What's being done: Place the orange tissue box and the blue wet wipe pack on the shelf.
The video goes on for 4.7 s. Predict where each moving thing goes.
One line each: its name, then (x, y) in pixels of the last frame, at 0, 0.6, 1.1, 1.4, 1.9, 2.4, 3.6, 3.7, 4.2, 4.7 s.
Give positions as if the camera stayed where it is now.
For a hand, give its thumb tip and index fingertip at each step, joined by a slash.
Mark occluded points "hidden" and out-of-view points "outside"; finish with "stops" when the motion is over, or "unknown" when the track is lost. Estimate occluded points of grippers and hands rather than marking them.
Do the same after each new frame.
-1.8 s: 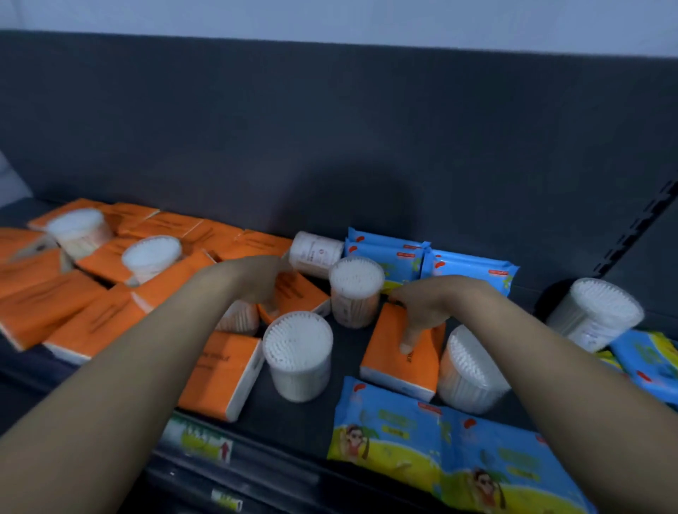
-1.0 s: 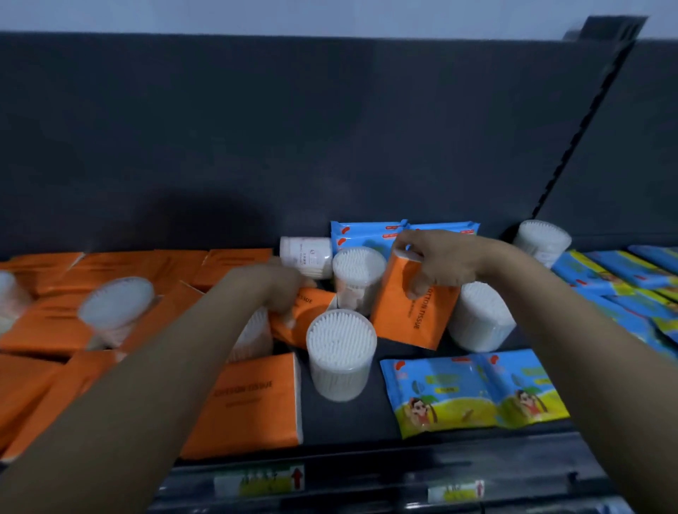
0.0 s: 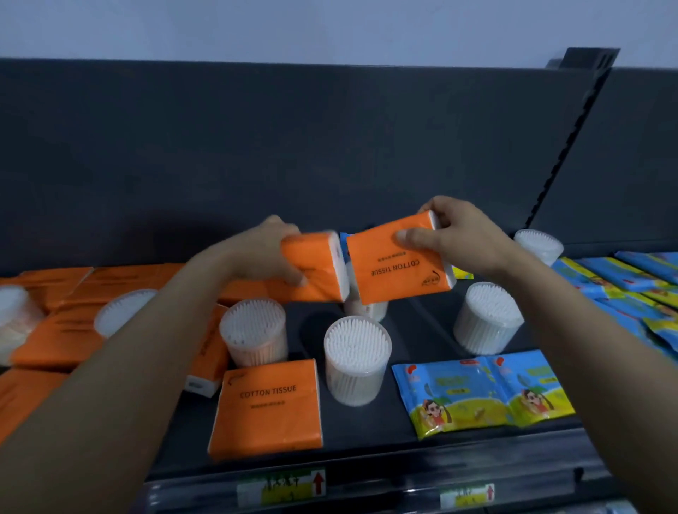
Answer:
orange tissue pack: (399, 260) (631, 237) outside outside outside outside outside outside outside outside
orange tissue pack: (307, 267) (528, 203) outside outside outside outside outside outside outside outside
left hand: (307, 283)/(301, 250) (520, 204)/(497, 189) outside outside outside outside outside outside outside outside
right hand: (397, 232)/(414, 225) (651, 227)/(666, 206) outside outside outside outside outside outside outside outside

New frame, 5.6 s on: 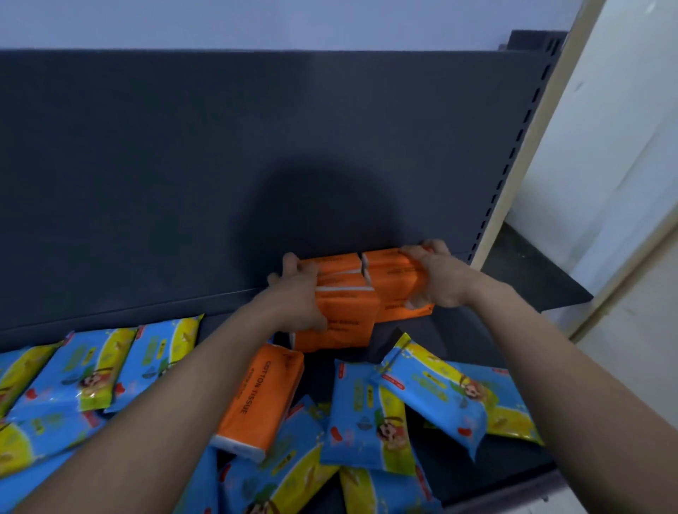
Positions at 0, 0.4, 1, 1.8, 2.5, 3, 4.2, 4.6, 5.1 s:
orange tissue pack: (260, 399) (260, 399) (260, 399) (237, 400) (301, 394) (442, 310) (446, 320) stops
blue and yellow wet wipe packs: (201, 488) (201, 488) (201, 488) (190, 501) (168, 465) (307, 359) (252, 422) (253, 467) (226, 458)
blue and yellow wet wipe packs: (434, 390) (434, 390) (434, 390) (434, 390) (434, 390) (434, 390) (397, 395) (377, 413) (376, 410)
left hand: (329, 325)/(321, 271) (342, 338)/(321, 269) (291, 317)/(278, 303) (162, 510)/(187, 404) (176, 443)/(171, 408) (291, 358)/(292, 334) (233, 436)/(239, 388) (251, 497)/(236, 457) (221, 474)/(207, 435)
right hand: (406, 307)/(400, 245) (421, 290)/(403, 241) (354, 287)/(348, 281) (230, 426)/(238, 321) (314, 372)/(303, 329) (461, 304)/(457, 283) (388, 397)/(368, 372) (355, 426)/(325, 384) (346, 404)/(359, 355)

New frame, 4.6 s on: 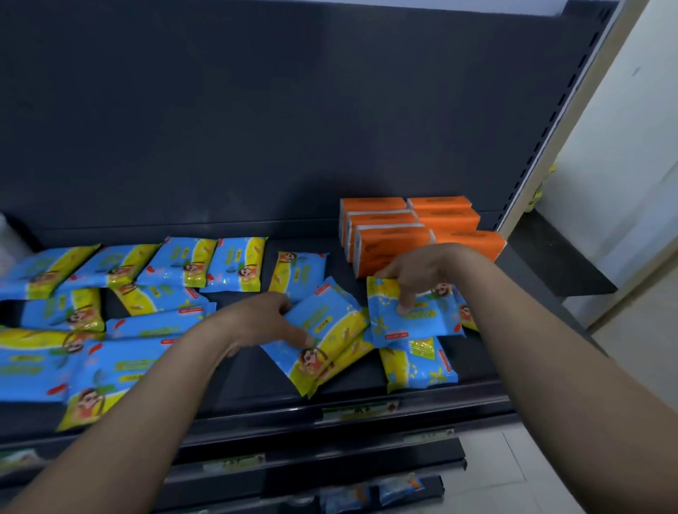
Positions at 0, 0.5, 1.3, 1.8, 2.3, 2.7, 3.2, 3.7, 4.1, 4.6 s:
blue and yellow wet wipe packs: (316, 334) (297, 322) (291, 331) (337, 300) (324, 310) (294, 302) outside hidden hidden outside
blue and yellow wet wipe packs: (413, 311) (411, 311) (420, 314) (416, 306) (424, 308) (413, 296) (15, 270) outside outside outside
left hand: (318, 345)/(303, 327) (298, 327)/(287, 303) (277, 345)/(273, 332) (316, 319)/(311, 305) (306, 330)/(298, 312) (280, 319)/(277, 306) outside unknown
right hand: (397, 314)/(371, 290) (390, 300)/(399, 272) (391, 288)/(400, 272) (434, 282)/(415, 256) (423, 327)/(412, 284) (405, 308)/(407, 279) (19, 279)/(51, 242) outside outside outside

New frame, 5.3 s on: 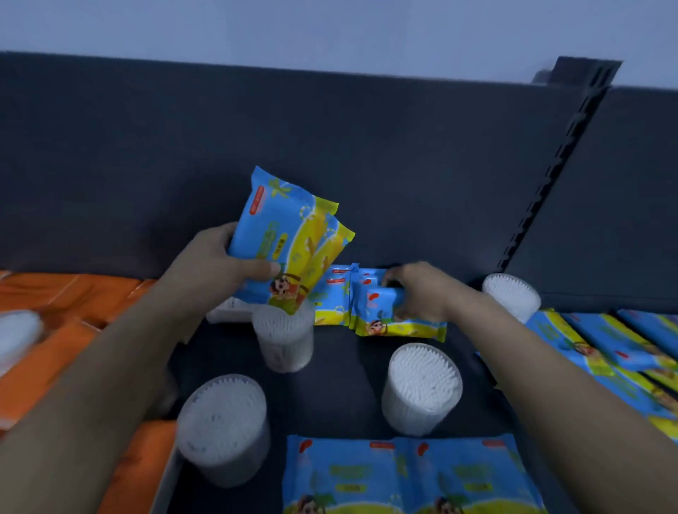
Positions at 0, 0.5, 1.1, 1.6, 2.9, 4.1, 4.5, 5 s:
blue and yellow wet wipe packs: (288, 240) (317, 235) (229, 231) (247, 257) (329, 305) (320, 306) (317, 308) (268, 301)
blue and yellow wet wipe packs: (398, 313) (399, 317) (386, 325) (386, 325) (403, 317) (396, 313) (392, 313) (348, 313)
round tub of cotton swabs: (284, 335) (284, 335) (280, 332) (273, 369) stops
left hand: (282, 269)/(281, 243) (306, 264)/(303, 237) (234, 261)/(234, 229) (243, 285)/(246, 258) (308, 318)/(319, 275) (305, 304)/(310, 262) (303, 305)/(298, 264) (190, 274)/(190, 253)
right hand: (396, 316)/(383, 290) (397, 304)/(384, 275) (290, 332)/(288, 286) (331, 291)/(329, 274) (404, 326)/(397, 280) (397, 317)/(431, 279) (404, 313)/(428, 267) (287, 271)/(289, 244)

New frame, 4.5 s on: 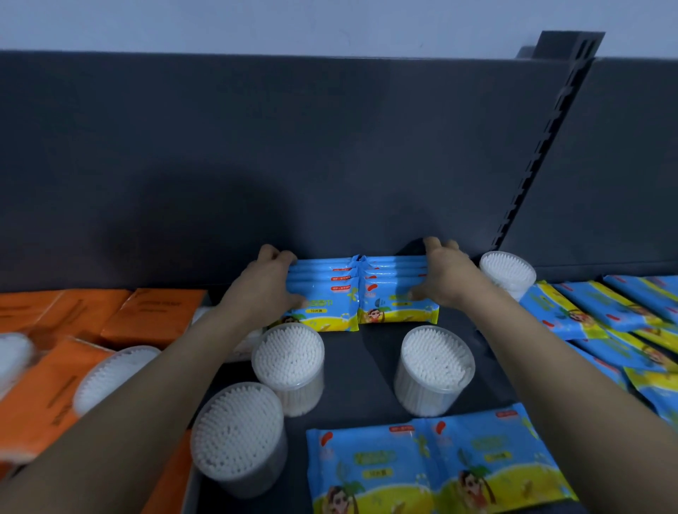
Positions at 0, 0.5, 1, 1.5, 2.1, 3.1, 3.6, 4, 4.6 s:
orange tissue pack: (44, 394) (44, 394) (44, 394) (64, 406) (53, 280) outside outside outside outside
orange tissue pack: (155, 317) (155, 317) (155, 317) (151, 318) (178, 246) outside outside outside outside
blue and yellow wet wipe packs: (323, 301) (276, 298) (276, 298) (276, 298) (276, 298) hidden hidden hidden hidden
left hand: (307, 300)/(297, 259) (190, 278)/(187, 256) (44, 372)/(42, 342) (81, 398)/(52, 358) (46, 265)/(7, 241) outside outside outside outside
right hand: (408, 298)/(426, 251) (290, 267)/(288, 239) (138, 325)/(142, 282) (150, 337)/(185, 301) (179, 255)/(194, 232) outside outside outside outside

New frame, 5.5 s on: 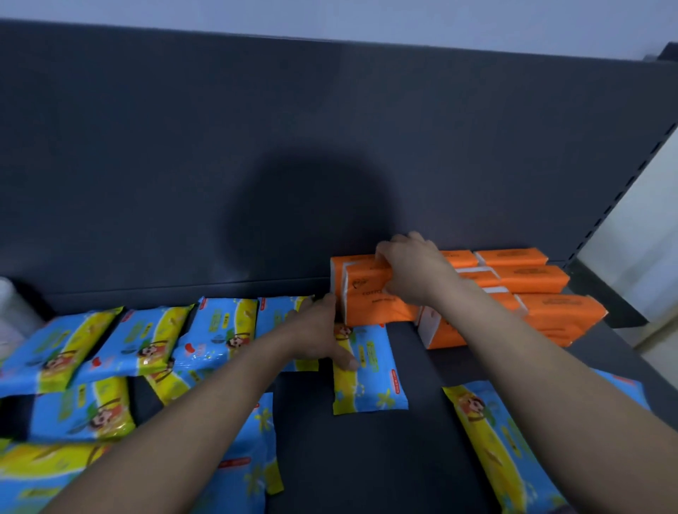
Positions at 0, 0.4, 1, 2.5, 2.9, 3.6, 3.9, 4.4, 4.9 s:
blue and yellow wet wipe pack: (367, 369) (337, 376) (389, 367) (502, 418) (315, 451) outside outside outside outside
blue and yellow wet wipe packs: (503, 447) (503, 447) (503, 447) (621, 412) (451, 396) outside outside outside outside
left hand: (360, 367)/(342, 306) (325, 373)/(313, 332) (383, 357)/(385, 343) (469, 418)/(474, 387) (283, 451)/(281, 419) outside outside outside outside
right hand: (389, 275)/(378, 251) (391, 277)/(377, 258) (477, 370)/(494, 363) (597, 412)/(623, 392) (436, 389)/(463, 372) outside outside outside outside

